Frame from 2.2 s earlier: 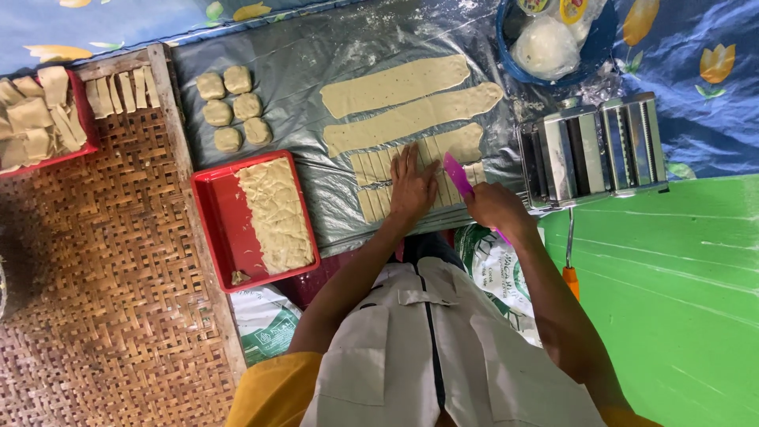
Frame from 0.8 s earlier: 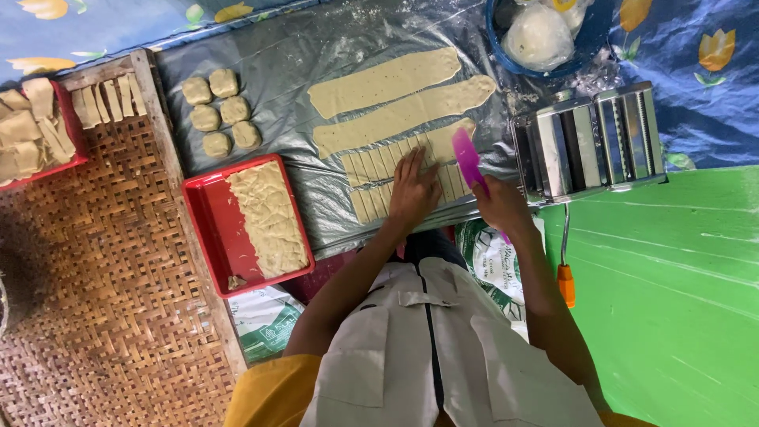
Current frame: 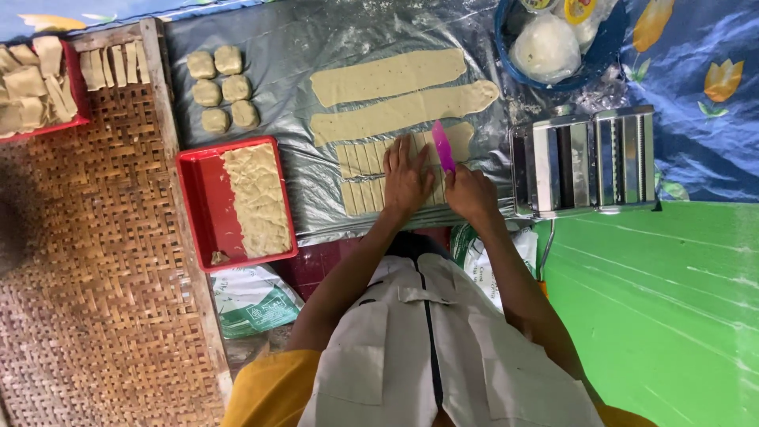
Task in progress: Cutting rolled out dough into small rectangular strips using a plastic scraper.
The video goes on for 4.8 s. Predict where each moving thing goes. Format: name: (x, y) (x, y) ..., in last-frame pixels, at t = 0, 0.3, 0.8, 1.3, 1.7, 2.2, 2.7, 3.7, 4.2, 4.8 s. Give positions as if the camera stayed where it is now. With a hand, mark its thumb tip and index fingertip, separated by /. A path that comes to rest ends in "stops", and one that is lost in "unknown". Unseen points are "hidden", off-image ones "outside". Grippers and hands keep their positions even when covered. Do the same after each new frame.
pink plastic scraper: (447, 161) (450, 151) (462, 152) (459, 152) (461, 152) (454, 153) (448, 157) (451, 178) stops
right hand: (448, 170)/(455, 179) (455, 161)/(460, 176) (468, 171)/(470, 170) (467, 170)/(467, 172) (469, 170)/(470, 167) (462, 175)/(463, 173) (455, 189)/(459, 184) (457, 204)/(460, 206) stops

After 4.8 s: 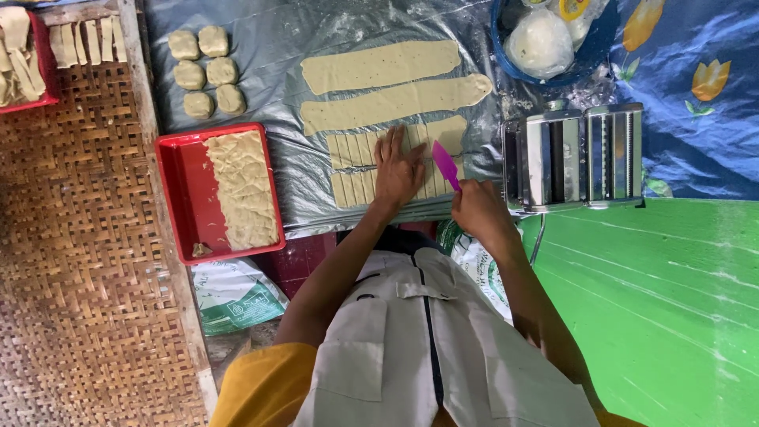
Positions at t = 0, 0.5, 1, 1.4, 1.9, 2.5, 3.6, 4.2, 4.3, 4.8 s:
pink plastic scraper: (451, 173) (448, 173) (449, 169) (454, 171) (452, 174) (446, 166) (470, 142) (482, 152) (481, 151) (473, 155)
left hand: (421, 164)/(425, 148) (421, 163)/(425, 148) (419, 162)/(423, 148) (419, 161)/(422, 147) (417, 161)/(422, 147) (418, 160)/(421, 145) (423, 131)/(427, 121) stops
right hand: (456, 193)/(455, 199) (456, 191)/(457, 197) (457, 191)/(459, 196) (459, 191)/(462, 196) (457, 195)/(460, 198) (453, 187)/(454, 190) (472, 169)/(472, 158) (481, 180)/(479, 169) (484, 180)/(480, 171) (474, 183)/(471, 177)

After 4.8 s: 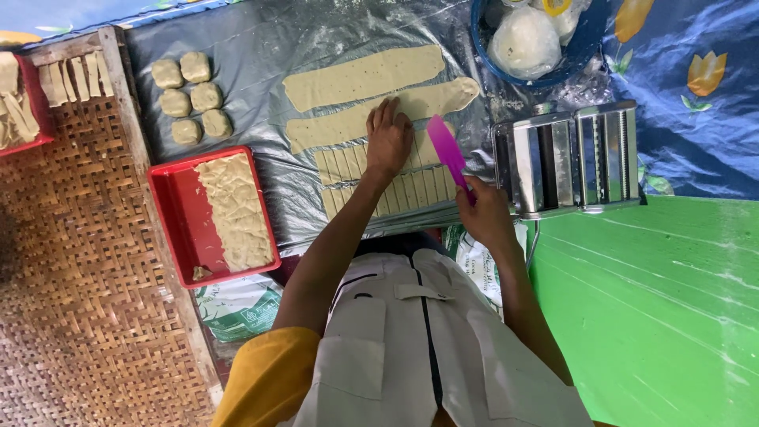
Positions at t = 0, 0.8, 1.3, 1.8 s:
pink plastic scraper: (454, 161) (438, 156) (434, 155) (430, 157)
left hand: (410, 131)/(406, 126) (414, 158)/(418, 137) stops
right hand: (457, 190)/(455, 183) (442, 181)/(443, 177) (440, 182)/(440, 180) (435, 185)/(436, 186)

